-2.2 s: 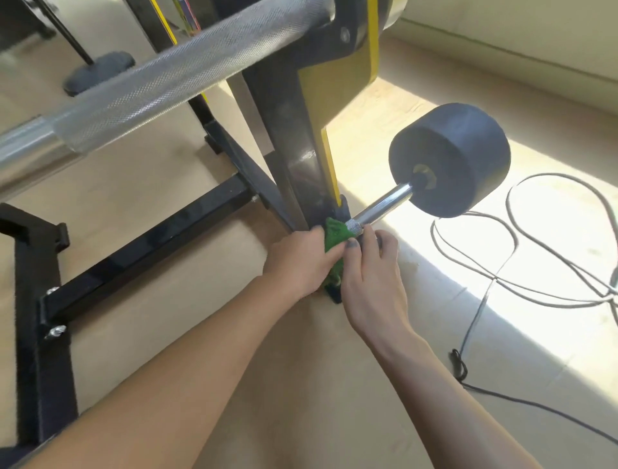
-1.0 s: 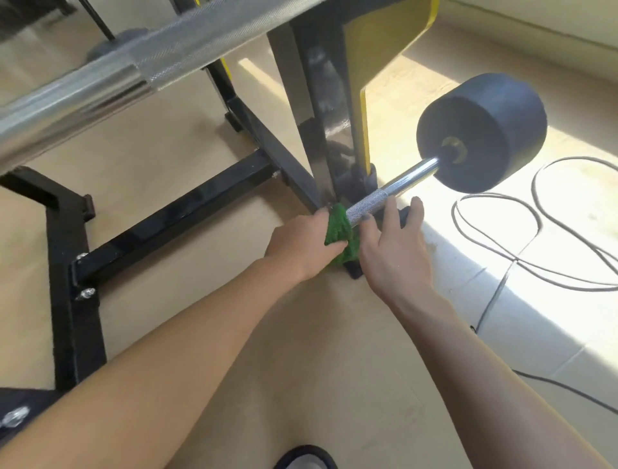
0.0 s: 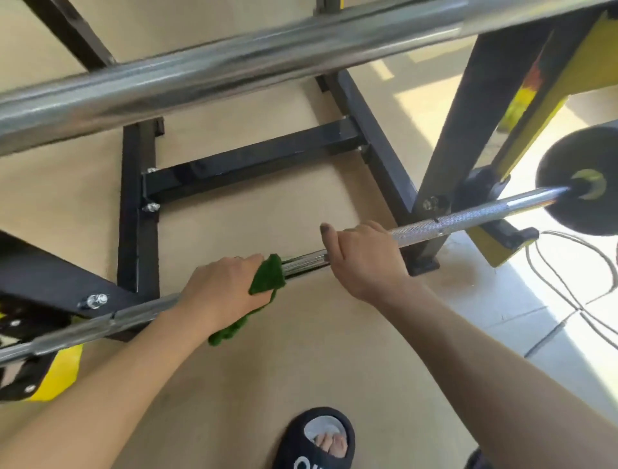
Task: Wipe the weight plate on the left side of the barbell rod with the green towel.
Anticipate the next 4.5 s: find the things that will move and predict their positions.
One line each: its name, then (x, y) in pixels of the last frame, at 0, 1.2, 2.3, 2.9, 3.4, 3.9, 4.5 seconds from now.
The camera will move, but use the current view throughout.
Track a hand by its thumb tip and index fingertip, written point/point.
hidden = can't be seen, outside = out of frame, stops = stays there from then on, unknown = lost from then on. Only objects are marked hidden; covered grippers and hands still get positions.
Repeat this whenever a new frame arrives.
green towel: (263, 282) (197, 311) (119, 326) (102, 338) (110, 339) (113, 342) (114, 330)
left hand: (274, 286)/(261, 278) (209, 308)/(197, 288) (134, 331)/(116, 312) (110, 343)/(98, 313) (112, 333)/(101, 314) (117, 334)/(102, 311) (115, 328)/(95, 307)
right hand: (330, 230)/(336, 249) (305, 239)/(319, 246) (176, 281)/(179, 272) (171, 276)/(199, 301) (177, 273)/(196, 295) (173, 274)/(201, 305) (193, 276)/(192, 267)

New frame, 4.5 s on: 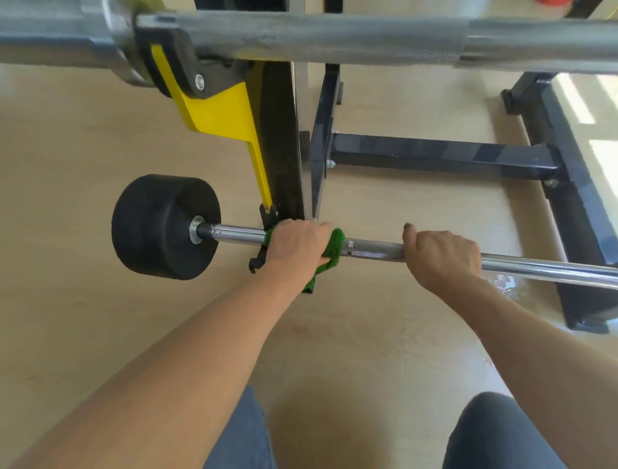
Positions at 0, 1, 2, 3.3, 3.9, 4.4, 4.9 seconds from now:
green towel: (330, 250) (324, 250) (339, 251) (431, 263) (388, 256) (319, 256) (273, 254)
left hand: (332, 250)/(324, 225) (331, 254)/(325, 226) (275, 253)/(273, 223) (275, 252)/(255, 245) (281, 258)/(259, 251) (281, 268)/(247, 288) (276, 238)/(249, 243)
right hand: (421, 236)/(411, 228) (336, 229)/(334, 209) (338, 242)/(358, 243) (450, 238)/(445, 262) (413, 234)/(408, 255) (360, 236)/(362, 253) (287, 225)/(286, 247)

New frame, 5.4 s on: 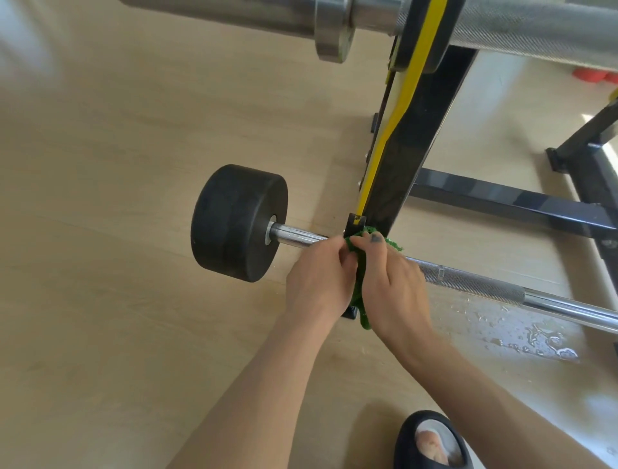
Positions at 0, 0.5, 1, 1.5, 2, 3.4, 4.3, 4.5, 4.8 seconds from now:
green towel: (361, 271) (370, 258) (325, 231) (335, 233) (323, 251) (322, 253) (336, 248) (361, 244) (328, 249)
left hand: (351, 243)/(346, 260) (373, 255)/(347, 247) (327, 228)/(310, 228) (207, 178)/(191, 151) (221, 198)/(205, 175) (220, 198)/(203, 175) (220, 200)/(201, 174) stops
right hand: (381, 234)/(349, 237) (403, 242)/(376, 261) (343, 235)/(323, 239) (297, 232)/(303, 237) (292, 217)/(295, 224) (277, 267)/(292, 255) (330, 294)/(312, 237) (307, 256)/(302, 219) (306, 299)/(294, 251)

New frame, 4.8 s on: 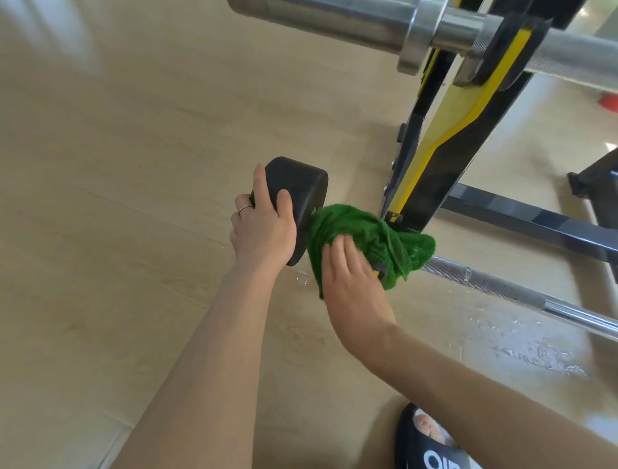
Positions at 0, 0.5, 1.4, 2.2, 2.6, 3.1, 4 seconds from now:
green towel: (365, 242) (334, 259) (329, 222) (330, 238) (326, 237) (329, 234) (369, 274)
left hand: (279, 188)/(256, 164) (312, 175)/(299, 164) (332, 164)/(338, 176) (315, 160)/(317, 200) (333, 207)/(309, 172) (328, 186)/(318, 146) (362, 224)/(350, 219)
right hand: (341, 285)/(332, 241) (324, 252)/(308, 239) (365, 181)/(348, 165) (349, 246)/(360, 178) (358, 226)/(374, 160) (365, 255)/(359, 201) (406, 247)/(413, 251)

